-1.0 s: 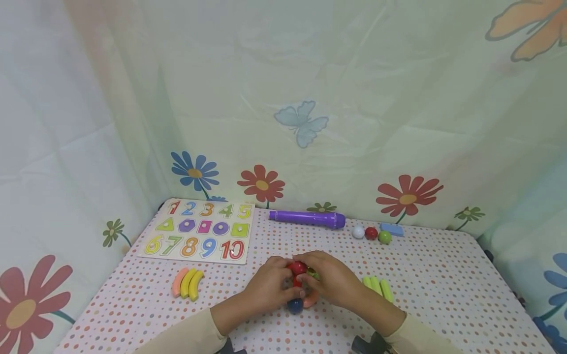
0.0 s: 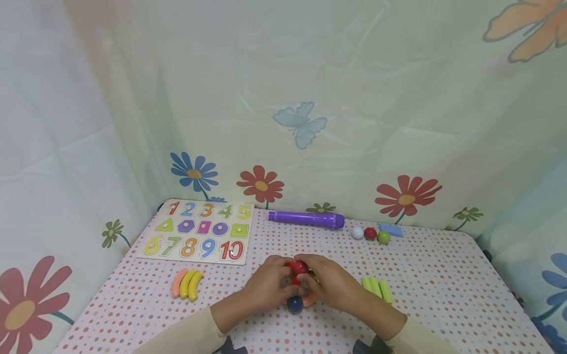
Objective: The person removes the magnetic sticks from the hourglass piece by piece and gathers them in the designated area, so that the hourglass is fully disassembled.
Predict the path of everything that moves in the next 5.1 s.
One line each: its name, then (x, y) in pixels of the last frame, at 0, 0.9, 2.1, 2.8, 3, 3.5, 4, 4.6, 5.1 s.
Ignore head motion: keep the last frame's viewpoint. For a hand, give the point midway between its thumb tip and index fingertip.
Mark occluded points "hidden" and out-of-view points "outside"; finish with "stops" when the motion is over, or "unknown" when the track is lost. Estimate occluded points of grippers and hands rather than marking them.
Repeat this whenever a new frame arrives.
red magnetic ball: (300, 268) (300, 268) (344, 239) (380, 235) (388, 236) (402, 239) (398, 241) stops
left hand: (312, 288) (313, 291) (310, 296) (300, 299) (298, 297) (298, 281) stops
right hand: (309, 269) (309, 269) (357, 240) (392, 238) (402, 237) (417, 241) (416, 243) (400, 235) (342, 266)

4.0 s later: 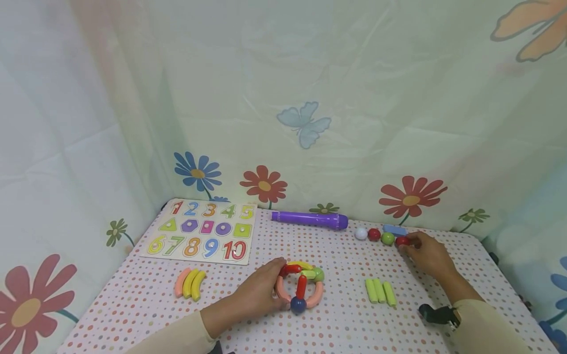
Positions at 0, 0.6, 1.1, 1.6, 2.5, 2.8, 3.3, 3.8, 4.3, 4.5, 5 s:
light green magnetic stick: (308, 273) (308, 273) (308, 273) (308, 273) (308, 270) (310, 267) (315, 260) (337, 259) (352, 273) (357, 281) (363, 289)
right hand: (420, 244) (404, 236) (346, 267) (326, 277) (323, 274) (323, 272) (326, 261) (347, 259) (362, 275) (366, 282) (371, 293)

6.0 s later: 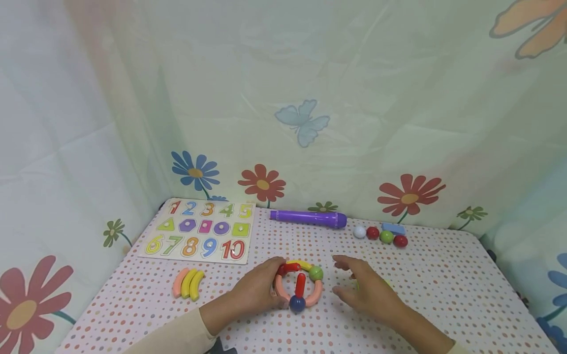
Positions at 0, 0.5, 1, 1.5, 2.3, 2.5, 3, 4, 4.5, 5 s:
red magnetic stick: (300, 285) (300, 285) (300, 285) (300, 285) (322, 284) (335, 281) (374, 280) (396, 292) stops
right hand: (346, 274) (318, 286) (313, 287) (311, 286) (332, 287) (347, 285) (384, 284) (405, 295) (383, 279) (328, 269)

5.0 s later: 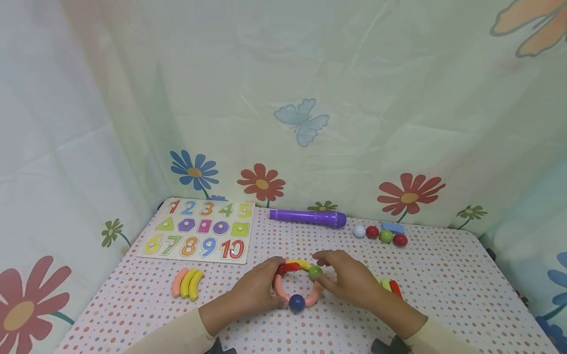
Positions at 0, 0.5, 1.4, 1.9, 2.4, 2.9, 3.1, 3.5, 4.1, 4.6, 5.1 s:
red magnetic stick: (291, 266) (293, 267) (294, 271) (321, 266) (355, 263) (383, 269) (395, 273) (411, 278) (408, 291) (403, 292) (403, 292)
right hand: (328, 269) (306, 271) (310, 276) (339, 271) (373, 267) (401, 273) (414, 276) (430, 284) (427, 299) (419, 298) (386, 282)

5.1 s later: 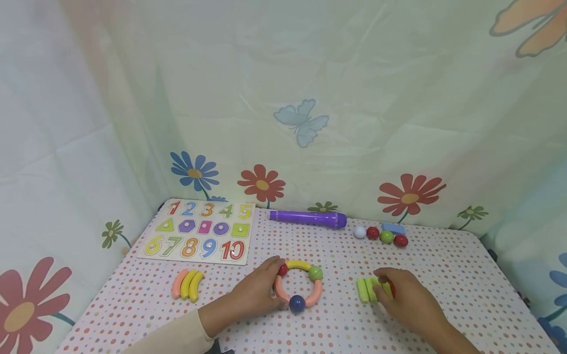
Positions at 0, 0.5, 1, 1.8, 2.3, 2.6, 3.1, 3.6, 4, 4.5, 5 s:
curved pink magnetic stick: (280, 288) (280, 288) (283, 291) (274, 292) (273, 288) (268, 287) (245, 280) (212, 272) (189, 273) (173, 276) (170, 280)
left hand: (300, 282) (300, 300) (300, 297) (292, 296) (291, 289) (287, 287) (262, 280) (230, 273) (207, 275) (190, 281) (188, 285)
right hand: (387, 283) (342, 283) (317, 282) (317, 281) (319, 279) (321, 280) stops

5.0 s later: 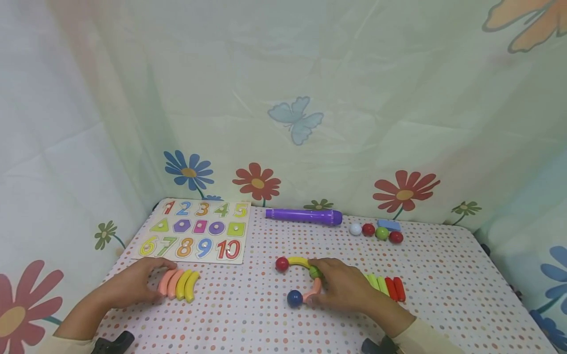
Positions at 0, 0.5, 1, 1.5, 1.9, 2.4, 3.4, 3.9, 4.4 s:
red magnetic ball: (282, 264) (282, 264) (282, 264) (282, 264) (282, 265) (283, 264) (278, 248) (276, 232) (275, 225)
left hand: (184, 285) (188, 283) (230, 261) (279, 269) (298, 267) (301, 265) (294, 249) (290, 232) (290, 225)

